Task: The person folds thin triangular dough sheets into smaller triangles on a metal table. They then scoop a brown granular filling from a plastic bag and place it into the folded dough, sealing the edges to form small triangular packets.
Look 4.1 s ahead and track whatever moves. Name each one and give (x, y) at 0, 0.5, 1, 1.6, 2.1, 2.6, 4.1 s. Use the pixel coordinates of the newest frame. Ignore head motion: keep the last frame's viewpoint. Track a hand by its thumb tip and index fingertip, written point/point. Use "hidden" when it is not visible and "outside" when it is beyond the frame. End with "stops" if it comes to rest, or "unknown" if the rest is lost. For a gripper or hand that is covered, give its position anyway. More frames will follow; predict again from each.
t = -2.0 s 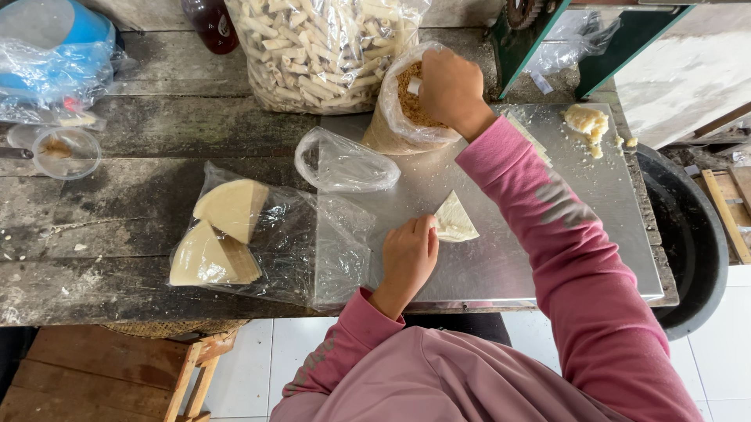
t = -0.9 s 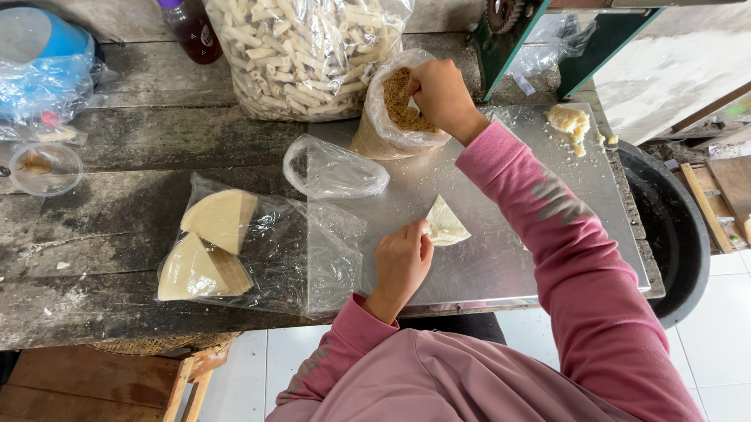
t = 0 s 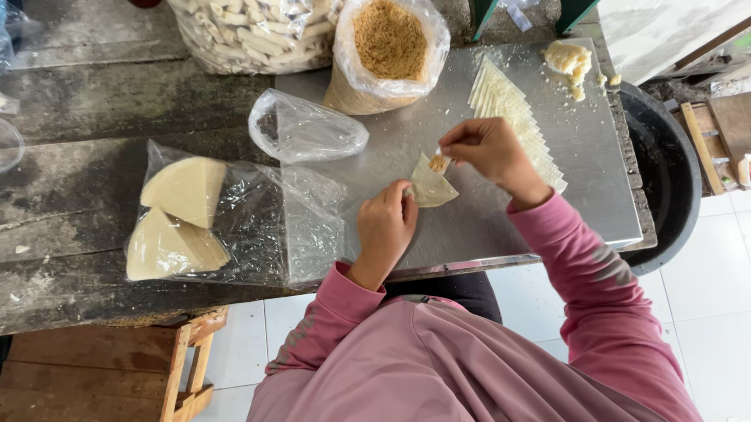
small white plastic scoop: (439, 161) (422, 187) (432, 192) (403, 44) (386, 53) stops
left hand: (410, 197)/(408, 186) (413, 199)/(409, 189) (413, 198)/(409, 186) (418, 196)/(421, 192) (425, 196)/(425, 194) stops
right hand: (445, 148)/(443, 145) (431, 179)/(424, 174) (453, 192)/(439, 185) (424, 1)/outside (466, 186)/(470, 175) (459, 191)/(459, 187) (456, 195)/(463, 194)

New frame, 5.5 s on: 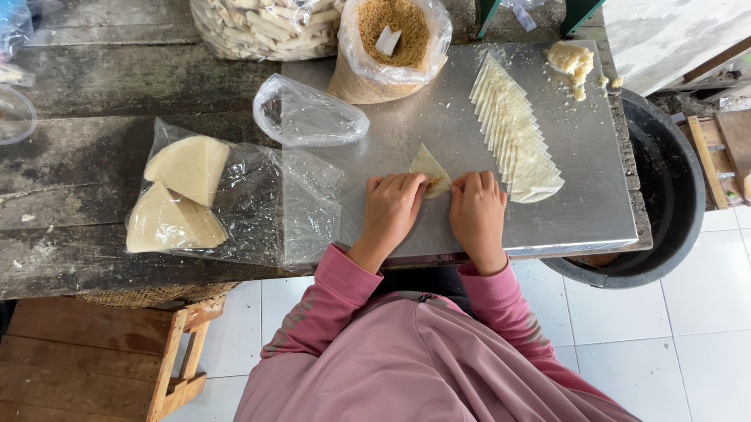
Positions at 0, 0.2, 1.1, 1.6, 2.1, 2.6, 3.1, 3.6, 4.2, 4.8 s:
left hand: (423, 185)/(424, 181) (423, 185)/(424, 180) (424, 186)/(424, 181) (423, 187)/(423, 181) (422, 188)/(424, 180) (425, 184)/(422, 183) (418, 198)/(422, 187) (426, 191)/(417, 187) (418, 176)/(414, 176) (422, 170)/(414, 169)
right hand: (455, 188)/(459, 186) (460, 186)/(460, 181) (453, 193)/(469, 190) (447, 185)/(452, 183) (439, 186)/(444, 176) (440, 193)/(432, 178) (439, 196)/(428, 182) (431, 188)/(429, 183) (429, 173)/(430, 167) (425, 169)/(435, 165)

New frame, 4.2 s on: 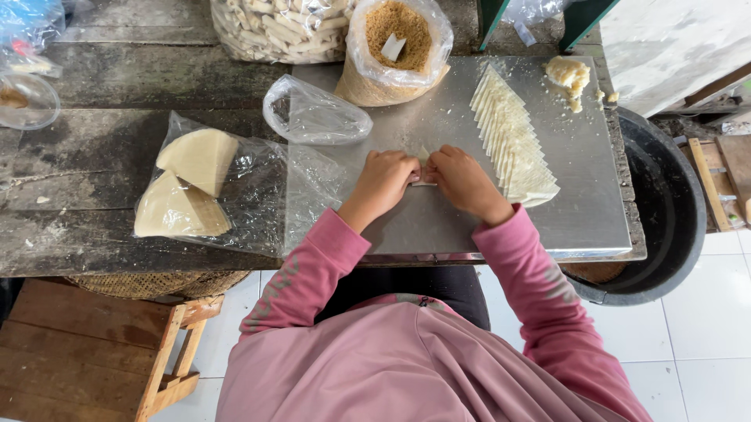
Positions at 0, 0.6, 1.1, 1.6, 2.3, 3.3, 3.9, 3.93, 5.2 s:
thin dough wrapper: (424, 171) (422, 167) (421, 167) (421, 167) (423, 164) hidden (316, 110) (318, 116) (312, 104)
small clear plastic bag with rolled rim: (315, 114) (315, 114) (315, 114) (315, 114) (315, 114) (315, 114) (322, 115) (323, 115) (293, 96)
left hand: (417, 176)/(414, 176) (422, 171)/(414, 170) (417, 171)/(410, 171) (416, 165)/(411, 165) (416, 163)/(409, 157) (408, 64)/(399, 65) (318, 109)/(301, 106) (314, 117)/(305, 103) (513, 193)/(519, 186)
right hand: (428, 174)/(429, 168) (425, 171)/(435, 167) (428, 172)/(435, 167) (430, 167)/(434, 163) (428, 163)/(435, 157) (489, 193)/(497, 187) (493, 190)/(498, 186) (492, 190)/(498, 186) (522, 204)/(530, 188)

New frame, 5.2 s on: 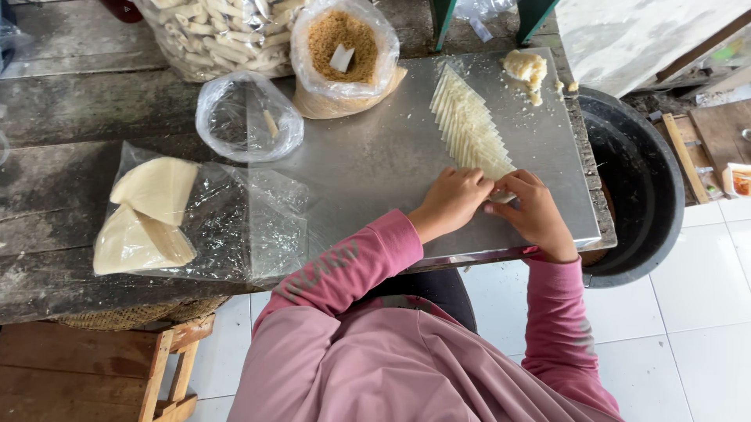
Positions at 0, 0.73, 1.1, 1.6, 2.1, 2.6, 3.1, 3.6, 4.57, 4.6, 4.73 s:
small white plastic scoop: (341, 59) (341, 59) (341, 59) (341, 63) (329, 41) (335, 59) (365, 52) (407, 181) (416, 194) (417, 194) (424, 184)
thin dough wrapper: (501, 191) (469, 149) (404, 189) stops
left hand: (479, 197)/(485, 190) (422, 177)/(423, 173) (388, 186)/(382, 180) (382, 189)/(376, 185) (380, 190)/(374, 185) (380, 189)/(375, 186) (382, 190)/(377, 188) (383, 194)/(377, 186) (383, 195)/(381, 188) stops
right hand: (489, 207)/(495, 190) (452, 137)/(450, 132) (400, 161)/(399, 153) (344, 52)/(337, 48) (336, 17)/(328, 22) (334, 47)/(332, 44) (370, 41)/(371, 34) (410, 171)/(408, 165) (424, 195)/(415, 187) (425, 195)/(417, 187) (430, 177)/(425, 173)

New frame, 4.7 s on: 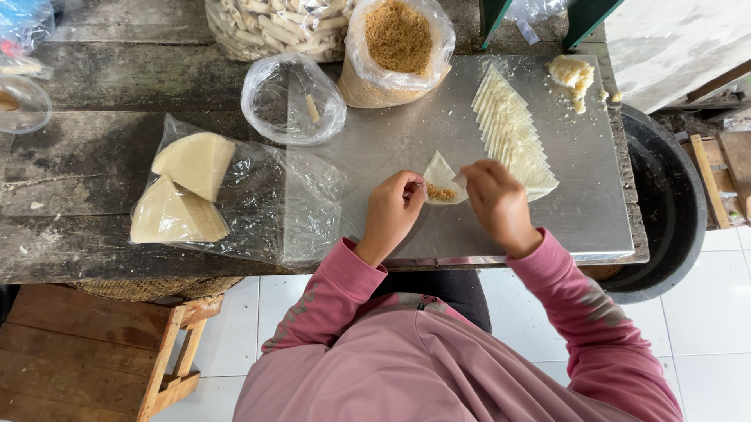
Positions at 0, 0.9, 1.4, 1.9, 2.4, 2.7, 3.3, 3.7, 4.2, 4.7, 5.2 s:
small white plastic scoop: (460, 181) (397, 44) stops
thin dough wrapper: (441, 182) (441, 183) (440, 183) (437, 176) (438, 169) (436, 172) (437, 175) (438, 172) (437, 172) (438, 174) (435, 163)
left hand: (425, 187)/(421, 181) (434, 193)/(433, 183) (437, 197)/(435, 193) (432, 204)/(432, 197) (434, 186)/(429, 184) (434, 182)/(427, 180) (437, 179)/(429, 175) (433, 175)/(426, 171) (432, 171)/(427, 169) (434, 177)/(431, 174) (427, 148)/(420, 139)
right hand: (471, 174)/(467, 169) (463, 180)/(471, 169) (459, 193)/(462, 190) (444, 202)/(444, 188) (439, 188)/(439, 182) (441, 179)/(445, 174) (444, 174)/(449, 171) (446, 177)/(452, 172) (445, 175)/(451, 169) (443, 178)/(446, 172) (439, 146)/(447, 138)

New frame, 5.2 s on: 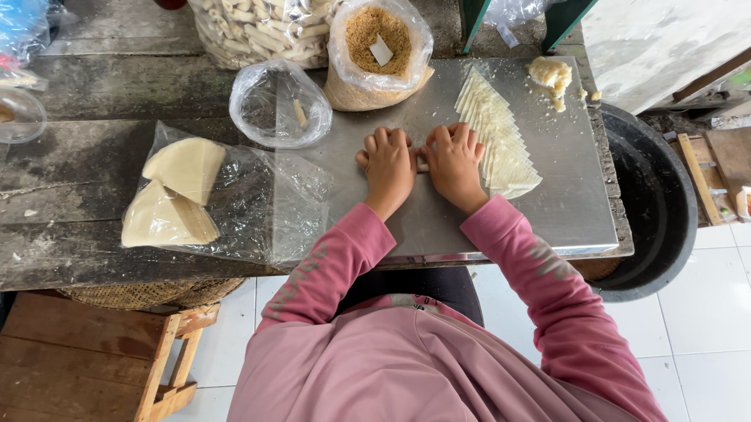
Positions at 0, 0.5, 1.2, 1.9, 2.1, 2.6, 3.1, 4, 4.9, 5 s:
small white plastic scoop: (380, 50) (380, 50) (380, 50) (380, 50) (380, 50) (371, 51) (366, 19) (375, 39) (414, 172) (414, 172)
thin dough wrapper: (422, 166) (398, 140) (294, 117) stops
thin dough wrapper: hidden hidden (514, 184) (469, 125) (414, 173) stops
left hand: (413, 151)/(406, 143) (391, 144)/(383, 148) (470, 184)/(474, 173) (434, 164)/(433, 159) (396, 161)/(395, 163) (400, 177)/(396, 167) stops
right hand: (425, 149)/(431, 141) (476, 151)/(474, 147) (509, 195)/(507, 185) (472, 119)/(469, 116) (418, 162)/(414, 156) (381, 53)/(386, 34) (377, 15)/(369, 11) (381, 24)/(383, 21) (421, 164)/(421, 155) (422, 162)/(420, 157)

